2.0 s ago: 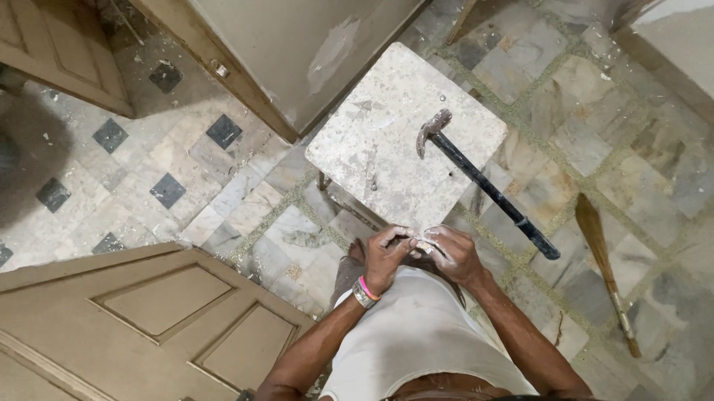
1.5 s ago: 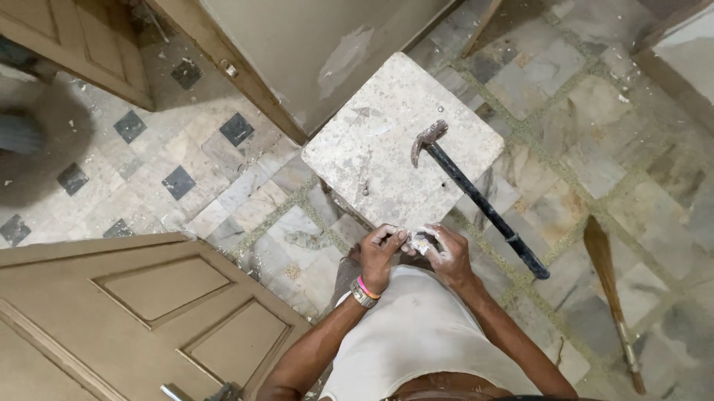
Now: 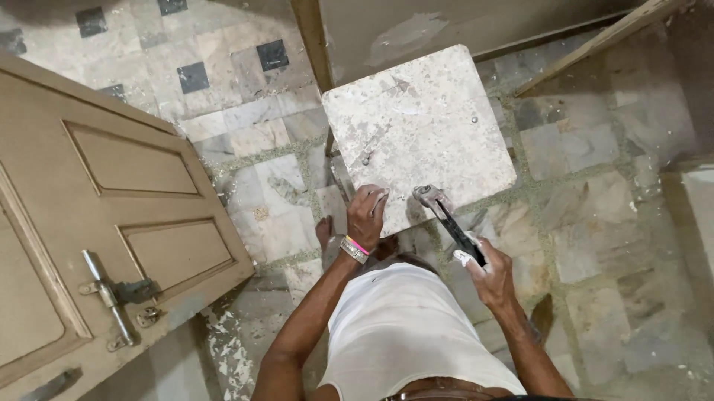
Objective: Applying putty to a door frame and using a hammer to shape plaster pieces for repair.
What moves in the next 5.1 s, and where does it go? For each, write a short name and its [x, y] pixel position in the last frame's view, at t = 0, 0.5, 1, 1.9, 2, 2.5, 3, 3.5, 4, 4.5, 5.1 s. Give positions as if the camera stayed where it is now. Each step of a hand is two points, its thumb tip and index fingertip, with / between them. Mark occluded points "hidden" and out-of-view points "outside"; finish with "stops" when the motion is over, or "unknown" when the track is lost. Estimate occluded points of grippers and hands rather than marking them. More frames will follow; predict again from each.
claw hammer with black handle: [464, 242] [463, 245] [473, 241] [465, 244] [463, 242] [459, 239] [471, 188] [452, 161] [452, 161] hidden hidden
small plaster-coated piece: [385, 193] [380, 193] [386, 196] [393, 201] [393, 203] [392, 203] [390, 196] [380, 189] [233, 150] outside outside
left hand: [385, 198]/[385, 191] [379, 199]/[378, 189] [385, 201]/[383, 192] [393, 209]/[391, 200] [393, 209]/[390, 204] [395, 209]/[389, 207] [391, 202]/[386, 191] [379, 198]/[374, 187] [224, 147]/[223, 144] outside outside
right hand: [464, 253]/[466, 235] [464, 252]/[460, 234] [465, 250]/[471, 229] [456, 255]/[455, 233] [456, 253]/[457, 229] [451, 247]/[451, 228] [462, 192]/[467, 173] [415, 182]/[418, 163] [251, 147]/[247, 138] outside outside

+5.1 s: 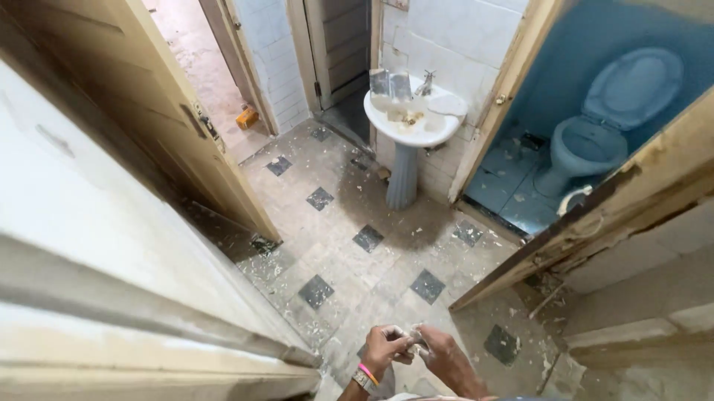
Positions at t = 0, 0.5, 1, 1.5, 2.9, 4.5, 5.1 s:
flat steel putty scraper blades: hidden hidden [390, 46] [395, 72] [359, 372] outside hidden
small plaster-coated piece: [411, 341] [373, 192] [368, 110] hidden hidden hidden hidden
left hand: [408, 337]/[407, 341] [369, 192]/[371, 196] [366, 111]/[367, 114] [366, 74]/[366, 75] [447, 289]/[443, 287] outside unknown
right hand: [417, 343]/[415, 330] [377, 191]/[376, 184] [372, 107]/[371, 103] [407, 106]/[407, 109] [335, 351]/[335, 361] outside unknown

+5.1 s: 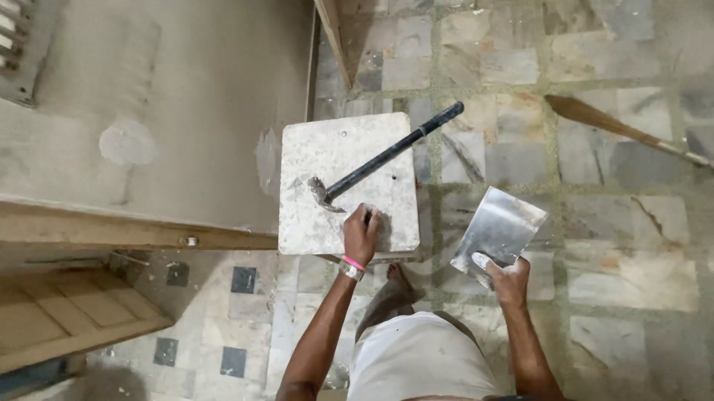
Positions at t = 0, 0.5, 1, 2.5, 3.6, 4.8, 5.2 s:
flat steel putty scraper blades: [499, 235] [471, 182] [452, 169] [438, 183] [435, 174] [421, 171] [418, 171]
small plaster-coated piece: [374, 212] [394, 170] [395, 174] hidden [390, 171] [401, 171] [400, 174]
left hand: [375, 209]/[370, 215] [394, 172]/[388, 177] [394, 176]/[388, 178] [393, 189]/[392, 181] [396, 174]/[390, 171] [401, 175]/[399, 178] [401, 178]/[398, 179]
right hand: [485, 258]/[489, 251] [469, 205]/[473, 203] [457, 189]/[459, 185] [461, 196]/[446, 169] [458, 186]/[453, 158] [450, 179]/[434, 160] [446, 180]/[430, 160]

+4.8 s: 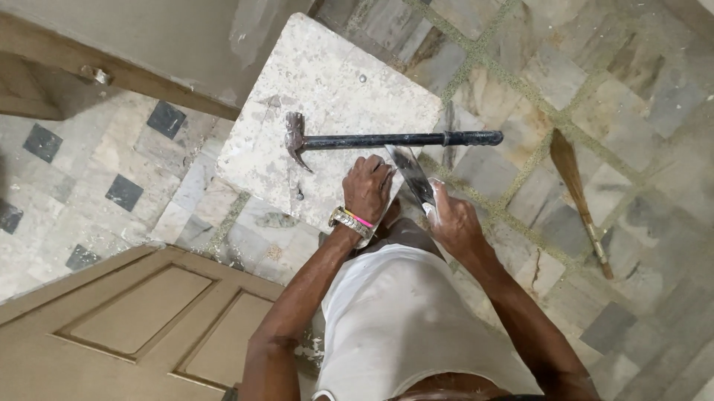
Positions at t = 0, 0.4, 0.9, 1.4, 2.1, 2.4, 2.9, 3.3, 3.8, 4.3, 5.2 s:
flat steel putty scraper blades: [414, 180] [411, 180] [412, 183] [418, 185] [412, 185] [407, 192] [409, 192] [410, 191] [408, 189] [404, 187] [391, 165]
small plaster-coated piece: [394, 168] [391, 168] [387, 169] [382, 169] [379, 166] [381, 166] [383, 165] hidden hidden hidden hidden
right hand: [433, 208]/[433, 181] [431, 208]/[430, 179] [424, 206]/[432, 181] [426, 209]/[437, 182] [424, 214]/[430, 185] [425, 220]/[429, 190] [425, 222]/[429, 182] [422, 220]/[430, 183] [423, 217]/[429, 179] [415, 208]/[423, 181] [408, 198]/[412, 165]

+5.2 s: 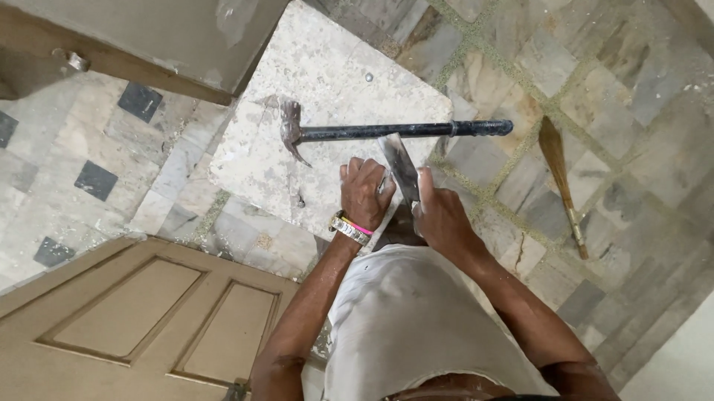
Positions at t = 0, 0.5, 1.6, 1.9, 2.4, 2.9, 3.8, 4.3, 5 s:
flat steel putty scraper blades: [402, 173] [418, 193] [422, 202] [404, 204] [395, 203] [394, 202] [396, 200] [395, 197] [401, 204]
small plaster-coated piece: hidden hidden [373, 191] [367, 187] [359, 194] [358, 195] [359, 198] [359, 198] [371, 208]
left hand: [390, 180]/[384, 179] [392, 184]/[385, 179] [374, 190]/[368, 193] [367, 190]/[361, 188] [355, 194]/[355, 187] [354, 194]/[355, 189] [354, 195]/[355, 190] [355, 196]/[356, 190] [361, 207]/[364, 201]
right hand: [419, 207]/[425, 173] [430, 213]/[441, 176] [421, 225]/[431, 190] [408, 230]/[413, 194] [397, 223]/[416, 182] [401, 218]/[418, 177] [402, 210]/[425, 169] [409, 205]/[422, 168] [388, 209]/[381, 200]

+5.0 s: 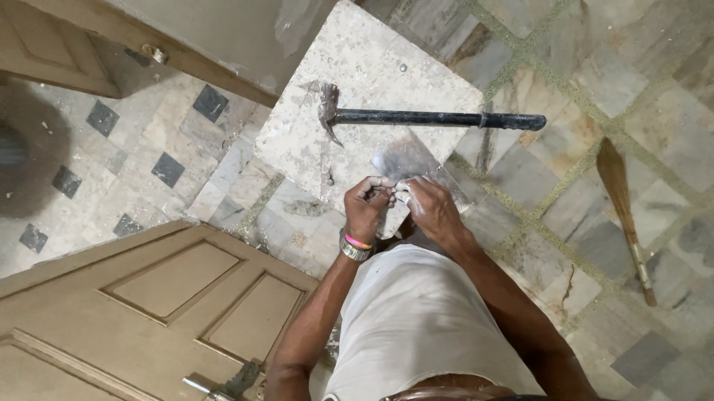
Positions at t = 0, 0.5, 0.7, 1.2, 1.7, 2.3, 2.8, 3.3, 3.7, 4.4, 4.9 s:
small plaster-coated piece: [395, 190] [406, 224] [411, 238] [423, 268] [424, 245] [404, 236] [359, 223] [356, 237] [363, 244] [373, 245] [370, 237]
left hand: [386, 189]/[389, 183] [407, 225]/[401, 228] [411, 240]/[406, 245] [421, 277]/[424, 277] [416, 255]/[421, 247] [395, 238]/[398, 234] [362, 224]/[359, 219] [358, 240]/[353, 234] [360, 246]/[356, 239] [368, 244]/[372, 241] [367, 239]/[364, 235]
right hand: [412, 194]/[406, 184] [421, 231]/[418, 219] [425, 245]/[421, 231] [441, 273]/[433, 272] [434, 247]/[429, 240] [430, 230]/[419, 227] [462, 189]/[477, 156] [449, 201]/[454, 174] [402, 228]/[391, 222] [381, 248]/[371, 241] [379, 235]/[375, 231]

